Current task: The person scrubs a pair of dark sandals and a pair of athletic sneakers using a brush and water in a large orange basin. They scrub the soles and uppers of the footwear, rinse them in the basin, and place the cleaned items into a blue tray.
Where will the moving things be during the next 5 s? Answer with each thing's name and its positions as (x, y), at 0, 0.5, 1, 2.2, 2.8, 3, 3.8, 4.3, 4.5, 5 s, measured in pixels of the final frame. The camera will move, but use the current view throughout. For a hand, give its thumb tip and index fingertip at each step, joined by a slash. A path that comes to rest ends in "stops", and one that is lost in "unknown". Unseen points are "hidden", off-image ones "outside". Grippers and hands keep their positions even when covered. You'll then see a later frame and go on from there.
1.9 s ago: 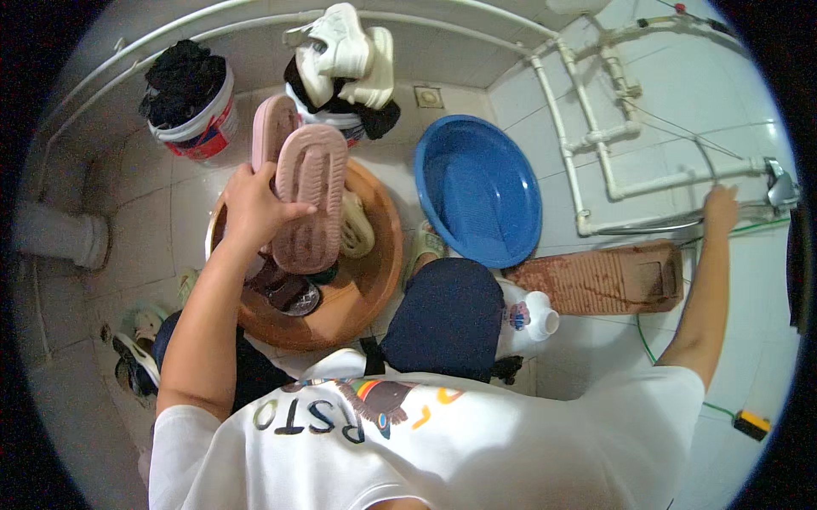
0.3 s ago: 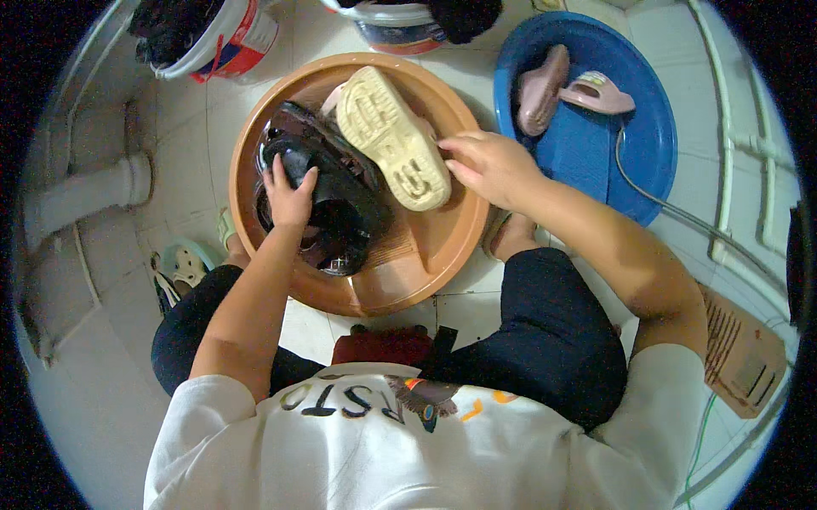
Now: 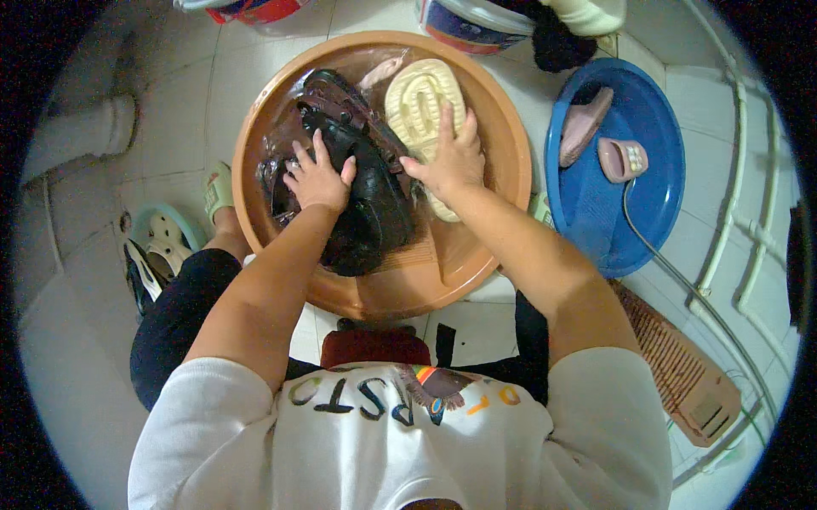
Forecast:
cream clog: (428, 127) (412, 120) (411, 173) (436, 150) (459, 156) (456, 169) (455, 133) (551, 91) (640, 133) (598, 147)
black slide: (364, 198) (383, 188) (351, 209) (279, 295) (279, 295) (279, 295) (279, 295) (279, 295) (279, 295) (290, 199)
left hand: (351, 159)/(315, 132) (368, 143)/(339, 119) (315, 196)/(293, 173) (251, 257)/(224, 197) (252, 232)/(222, 176) (251, 242)/(221, 184) (264, 251)/(238, 199) (240, 253)/(213, 194) (239, 252)/(214, 193) (192, 219)/(178, 176)
right hand: (413, 164)/(454, 105) (440, 156)/(465, 113) (433, 194)/(454, 134) (434, 181)/(475, 124) (457, 183)/(513, 117) (435, 194)/(493, 146) (448, 187)/(509, 97) (507, 180)/(605, 102) (610, 184)/(664, 151) (377, 171)/(382, 120)

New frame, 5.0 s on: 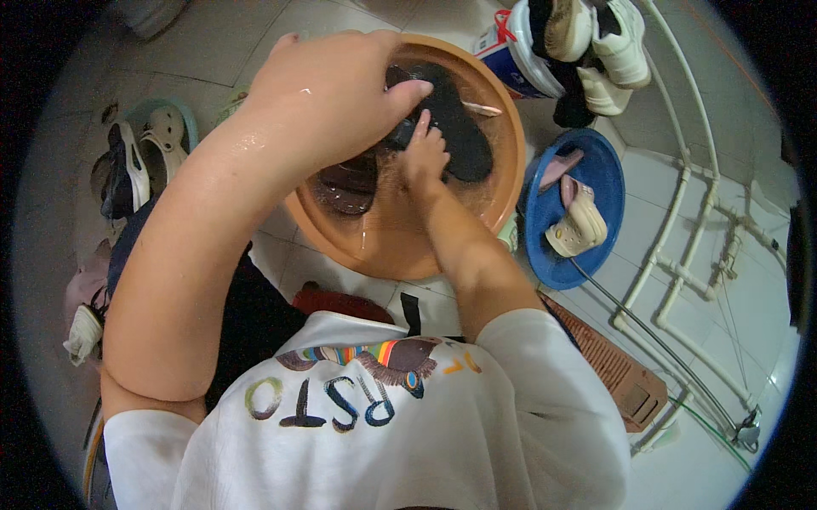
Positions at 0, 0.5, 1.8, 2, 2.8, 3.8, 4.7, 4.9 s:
cream clog: (577, 228) (577, 228) (577, 228) (597, 199) (577, 226) stops
black slide: (406, 130) (430, 164) (587, 245) (567, 240) stops
black slide: (457, 127) (457, 127) (457, 127) (457, 127) (471, 143) hidden hidden hidden
dark brown sandal: (347, 182) (347, 182) (347, 182) (347, 182) (347, 182) (464, 155) (401, 178) (399, 176)
pale pink scrub brush: (475, 108) (475, 108) (475, 108) (475, 108) (475, 108) (475, 108) (442, 111) (447, 130)
left hand: (407, 86)/(391, 52) (399, 92)/(376, 57) (440, 127)/(436, 79) (437, 138)/(436, 92) (435, 130)/(419, 89) (404, 137)/(388, 99) (377, 232)/(398, 184) (378, 236)/(397, 186)
right hand: (406, 153)/(429, 115) (441, 156)/(455, 129) (592, 224)/(605, 222) (568, 202)/(574, 201) (459, 165)/(479, 135) (492, 146)/(456, 143) (447, 127)/(451, 119) (448, 142)/(451, 143)

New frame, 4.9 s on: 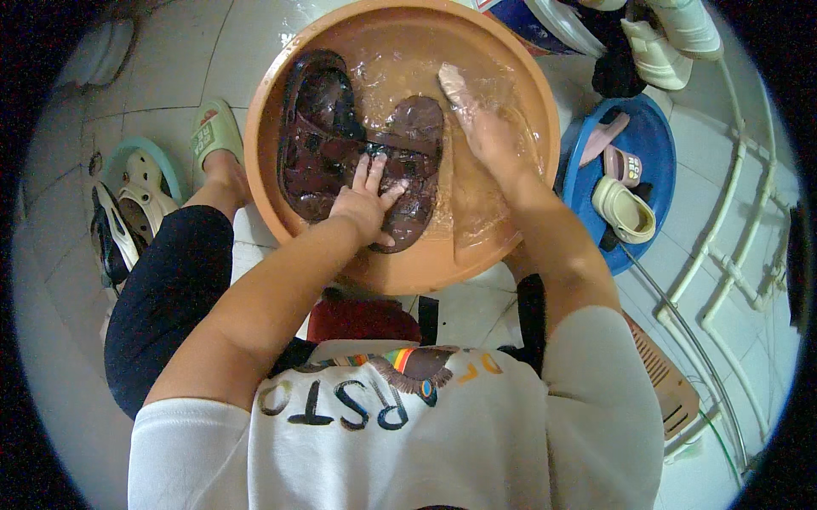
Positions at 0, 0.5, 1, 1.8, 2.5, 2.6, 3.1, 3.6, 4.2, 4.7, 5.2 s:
dark brown sandal: (406, 171) (402, 165) (410, 164) (400, 154) (400, 156) (401, 156) (401, 147) (444, 203) (434, 192) (411, 206) (408, 213)
pale pink scrub brush: (462, 102) (423, 128) (446, 132) (428, 186) (414, 144) (421, 160) (437, 200) (502, 162) (485, 164) (498, 185) (462, 151)
left hand: (387, 246)/(405, 182) (395, 238)/(403, 174) (399, 236)/(414, 172) (408, 219)/(386, 148) (402, 223)/(374, 151) (403, 224)/(376, 152) (408, 202)/(367, 144) (466, 223)/(460, 187) (396, 192)/(397, 172) (392, 205)/(395, 185) (396, 214)/(411, 189)
right hand: (465, 118)/(470, 116) (438, 137)/(437, 133) (455, 141)/(449, 135) (440, 204)/(431, 180) (423, 167)/(419, 146) (432, 184)/(427, 162) (448, 210)/(448, 184) (492, 184)/(509, 163) (485, 165)/(487, 150) (498, 212)/(501, 186) (465, 168)/(451, 154)

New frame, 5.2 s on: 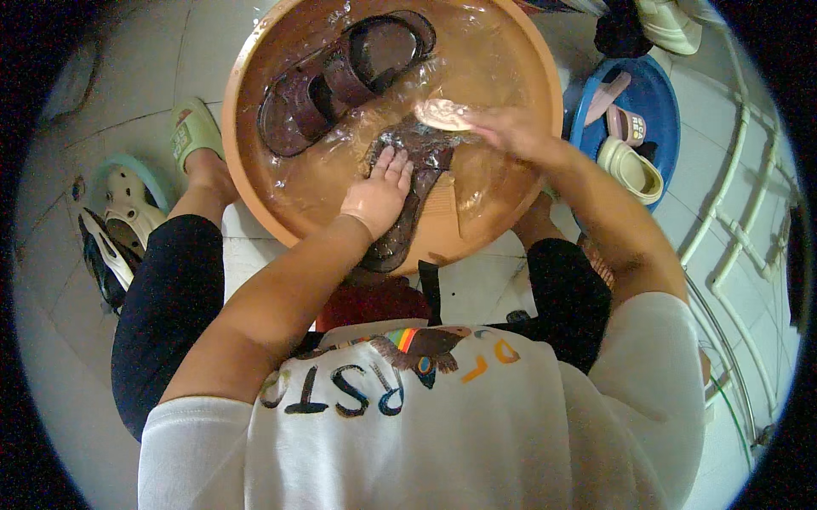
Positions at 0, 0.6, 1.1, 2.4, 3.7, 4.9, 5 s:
dark brown sandal: (406, 191) (400, 183) (404, 160) (402, 144) (388, 125) (502, 108) (511, 130)
pale pink scrub brush: (457, 119) (431, 119) (467, 113) (424, 122) (433, 125) (653, 227) (648, 245)
left hand: (393, 191)/(405, 163) (387, 185)/(398, 159) (399, 179)/(365, 123) (397, 172)/(363, 130) (362, 133)/(352, 136) (507, 305)/(510, 210) (523, 329)/(533, 224)
right hand: (462, 136)/(445, 123) (444, 135)/(436, 128) (477, 128)/(474, 113) (432, 145)/(420, 122) (440, 152)/(438, 132) (587, 272)/(616, 176) (586, 297)/(621, 192)

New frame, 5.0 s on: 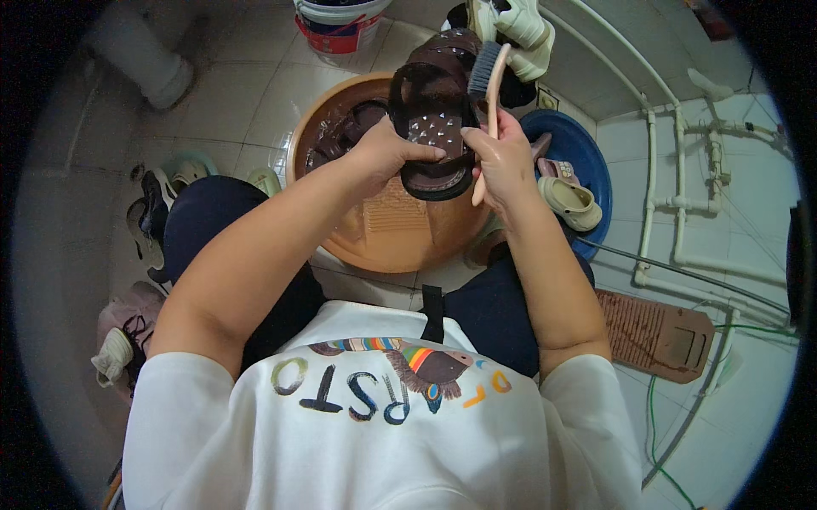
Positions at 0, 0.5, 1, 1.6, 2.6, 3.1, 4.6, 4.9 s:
dark brown sandal: (437, 115) (444, 117) (551, 146) (565, 167) stops
dark brown sandal: (342, 134) (342, 134) (342, 134) (361, 144) (370, 131) (394, 94) (399, 119) (381, 112)
pale pink scrub brush: (492, 112) (500, 119) (585, 166) (367, 127) (450, 128) (498, 111) (462, 72) (471, 61)
left hand: (446, 152)/(441, 121) (431, 129)/(429, 123) (334, 74)/(340, 83) (308, 41)/(323, 50) (340, 87)/(346, 93) (365, 75)/(354, 73) (401, 95)/(401, 73) (396, 95)/(394, 81)
right hand: (466, 128)/(479, 109) (467, 130)/(479, 120) (564, 148)/(564, 159) (364, 148)/(380, 141) (429, 126)/(430, 133) (470, 103)/(473, 106) (428, 104)/(429, 87) (474, 75)/(469, 57)

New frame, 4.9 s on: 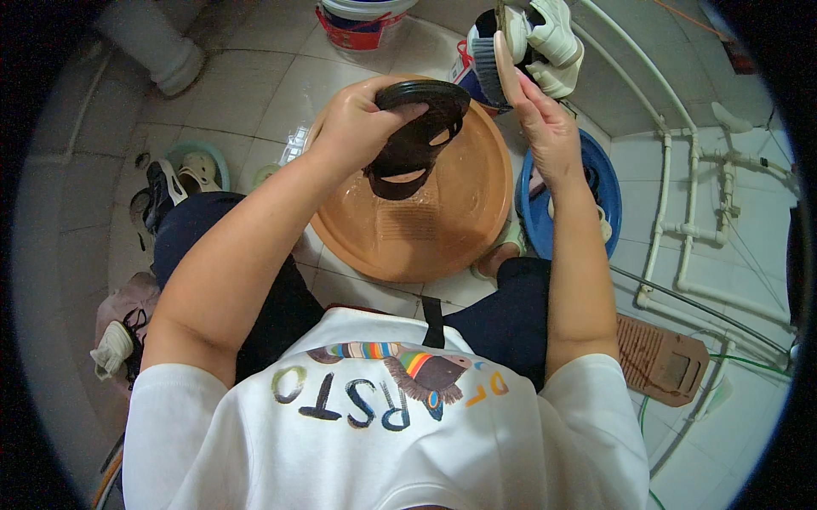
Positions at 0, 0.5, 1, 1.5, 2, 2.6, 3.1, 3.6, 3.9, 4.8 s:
dark brown sandal: (414, 135) (433, 144) (432, 166) (475, 135) (453, 141) (437, 153) (447, 191) (415, 161) (412, 127) (422, 152)
pale pink scrub brush: (508, 84) (483, 105) (430, 116) (525, 109) (485, 113) (452, 164) (474, 194) (452, 176) (461, 140) (409, 148)
left hand: (428, 114)/(425, 97) (420, 117)/(416, 104) (408, 129)/(411, 113) (422, 110)/(422, 91) (402, 99)/(394, 85) (386, 100)/(377, 102) (379, 108)/(378, 122) (390, 124)/(385, 135) (404, 150)/(397, 165) (388, 174)/(390, 148)
right hand: (512, 103)/(505, 78) (479, 127)/(486, 94) (451, 135)/(458, 96) (525, 124)/(524, 99) (485, 133)/(496, 106) (432, 194)/(438, 164) (457, 198)/(467, 200) (434, 169)/(433, 173) (442, 154)/(425, 155) (418, 156)/(427, 124)

